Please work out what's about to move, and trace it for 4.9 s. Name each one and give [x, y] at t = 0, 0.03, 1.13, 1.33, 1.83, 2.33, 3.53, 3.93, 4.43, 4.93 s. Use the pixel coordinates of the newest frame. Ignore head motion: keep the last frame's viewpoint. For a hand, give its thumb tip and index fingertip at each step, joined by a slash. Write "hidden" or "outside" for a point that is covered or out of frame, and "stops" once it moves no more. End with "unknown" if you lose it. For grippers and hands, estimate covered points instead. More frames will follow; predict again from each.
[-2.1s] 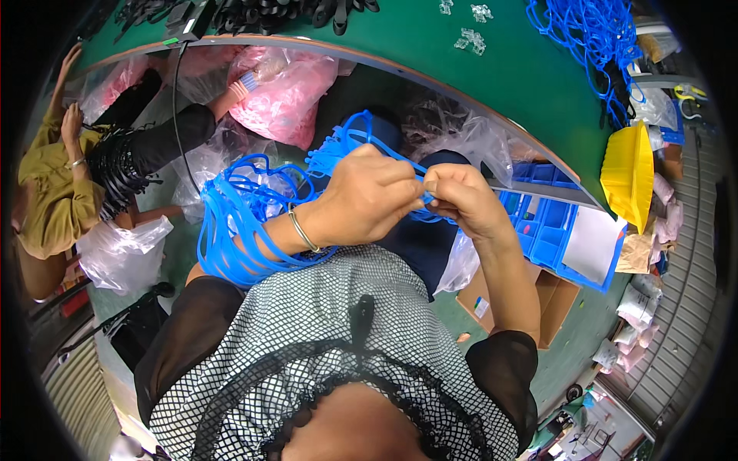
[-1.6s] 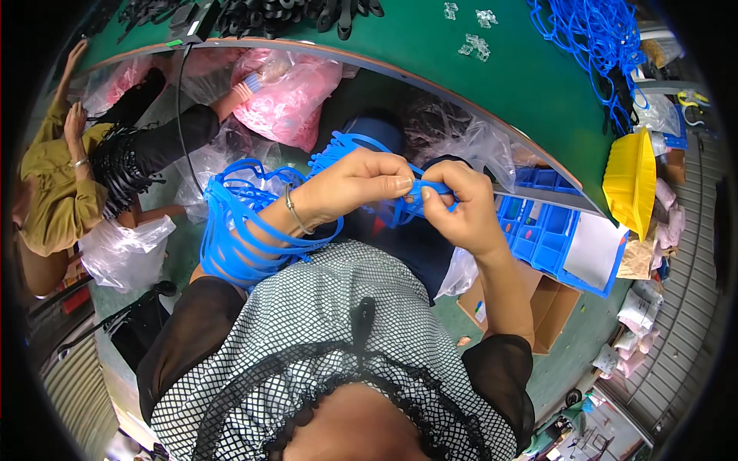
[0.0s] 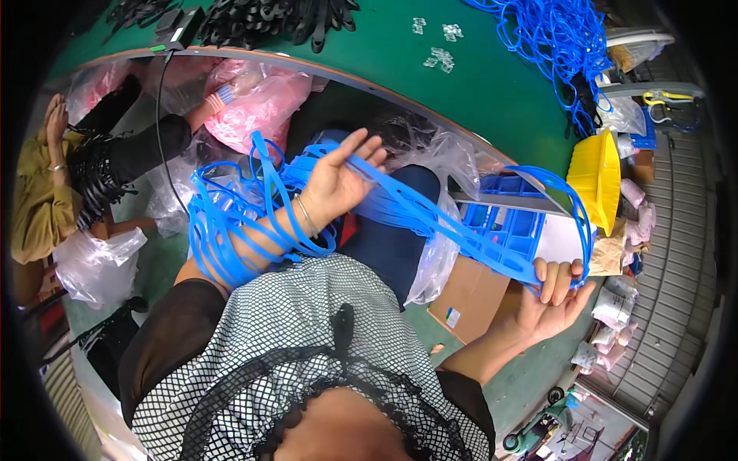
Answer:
blue goggle frame with strap: [519, 267] [516, 265] [455, 184] [445, 187] [422, 192] [412, 203] [427, 218] [428, 219] [429, 217] [440, 215]
bundle of blue goggle frames with straps: [240, 225] [236, 226] [232, 229] [235, 227] [231, 229] [231, 230] [232, 225] [231, 225] [233, 213] [287, 153]
left hand: [351, 144]/[368, 135] [344, 138]/[360, 127] [406, 155]/[418, 172] [410, 163]/[421, 179] [407, 172]/[416, 178] [412, 174]/[404, 175] [407, 214]/[394, 217] [414, 185]/[401, 201] [425, 166]/[414, 170] [426, 67]/[426, 55]
right hand: [595, 285]/[583, 264] [590, 285]/[578, 264] [433, 211]/[469, 176] [423, 216]/[460, 176] [405, 214]/[432, 173] [380, 215]/[425, 156] [437, 229]/[441, 222] [446, 229]/[446, 229] stops

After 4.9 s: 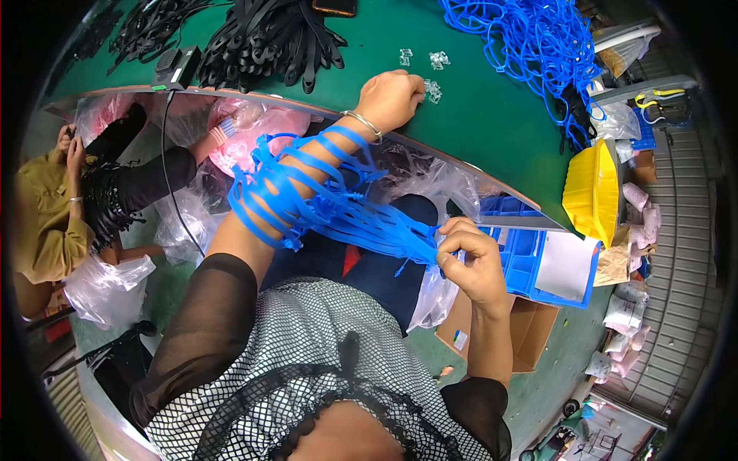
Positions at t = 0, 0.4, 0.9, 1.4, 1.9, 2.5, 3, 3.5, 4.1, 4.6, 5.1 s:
blue goggle frame with strap: [436, 244] [438, 244] [429, 259] [426, 271] [424, 276] [420, 277] [421, 273] [430, 263] [424, 246] [418, 254] [414, 265]
bundle of blue goggle frames with straps: [291, 187] [261, 234] [258, 243] [257, 248] [258, 252] [257, 252] [263, 256] [253, 252] stops
clear plastic buckle: [427, 88] [447, 226] [438, 251] hidden hidden [420, 277] [422, 273] [422, 260] [426, 250] [421, 254] [422, 266]
left hand: [419, 97]/[418, 85] [438, 222]/[443, 214] [428, 255]/[440, 245] [409, 265]/[429, 257] [414, 266]/[432, 264] [414, 280]/[413, 279] [413, 273]/[415, 281] [415, 260]/[412, 267] [415, 252]/[417, 246] [410, 253]/[406, 264] [408, 265]/[407, 273]
right hand: [442, 261]/[443, 257] [448, 254]/[453, 248] [443, 265]/[447, 258] [441, 272]/[440, 271] [442, 273]/[440, 275] [429, 279]/[431, 277] [427, 273]/[435, 264] [418, 273]/[433, 259] [423, 262]/[432, 247] [420, 265]/[428, 253] [424, 279]/[426, 262]

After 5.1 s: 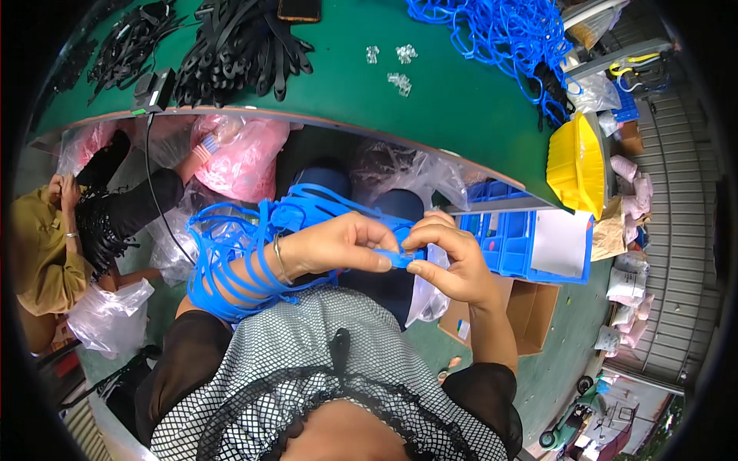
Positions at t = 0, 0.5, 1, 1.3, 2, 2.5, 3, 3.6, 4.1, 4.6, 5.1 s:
blue goggle frame with strap: [397, 258] [398, 225] [360, 170] [253, 183] hidden hidden hidden hidden hidden hidden hidden
bundle of blue goggle frames with straps: [235, 260] [237, 259] [235, 254] [235, 252] [231, 256] [233, 252] [242, 253] [244, 262] [244, 273] [240, 267] [237, 266]
blue goggle frame: hidden hidden hidden hidden hidden [463, 89] [491, 124] [415, 209] [366, 209] [372, 247] [373, 258]
blue silicone strap: hidden hidden hidden hidden hidden hidden hidden hidden [391, 221] [404, 209] [420, 251]
blue goggle frame: hidden hidden hidden hidden hidden [463, 55] [471, 92] [471, 107] stops
clear plastic buckle: [405, 258] [401, 222] hidden hidden hidden hidden hidden hidden hidden hidden hidden
left hand: [390, 259]/[391, 267] [391, 230]/[392, 227] [359, 170]/[372, 170] [396, 224]/[409, 214] [403, 307]/[420, 291] [394, 285]/[410, 271] [393, 240]/[402, 229] [404, 218]/[424, 189] [356, 198]/[363, 192] [385, 235]/[387, 231] [388, 241]/[389, 242]
right hand: [408, 271]/[408, 254] [408, 231]/[405, 214] [349, 216]/[336, 194] [257, 213]/[239, 195] [455, 62]/[464, 48] [475, 119]/[471, 115] [505, 151]/[503, 143] [433, 226]/[425, 218] [419, 231]/[422, 225] [434, 222]/[436, 219] [437, 260]/[427, 252]

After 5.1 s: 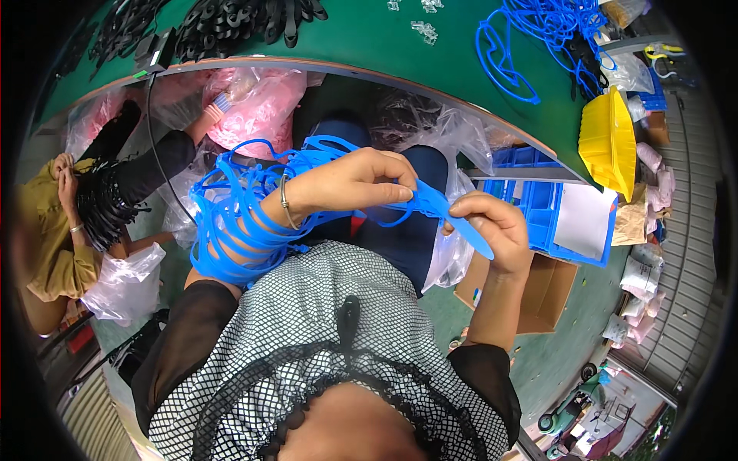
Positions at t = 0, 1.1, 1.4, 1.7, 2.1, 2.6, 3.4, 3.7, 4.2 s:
bundle of blue goggle frames with straps: [240, 221] [232, 221] [233, 220] [227, 218] stops
blue goggle frame: [392, 214] [383, 205] [369, 197] [363, 197] [347, 198] [334, 205] [352, 198] hidden hidden
blue silicone strap: [444, 210] [410, 189] [407, 182] [398, 171] [400, 177] [396, 184] [372, 158] [383, 162] [385, 170]
left hand: [409, 196]/[410, 198] [394, 183]/[396, 185] [391, 175]/[393, 176] [376, 167]/[387, 173] [375, 171]/[375, 181] [359, 181]/[358, 190] [371, 191]/[372, 201] [383, 201]/[381, 207] [381, 206]/[383, 212]
right hand: [463, 221]/[452, 211] [406, 192]/[410, 186] [416, 187]/[425, 178] [417, 167]/[410, 167] [422, 181]/[417, 176] [433, 181]/[424, 161] [423, 126]/[418, 119] [435, 45]/[440, 40] [438, 57]/[444, 54]

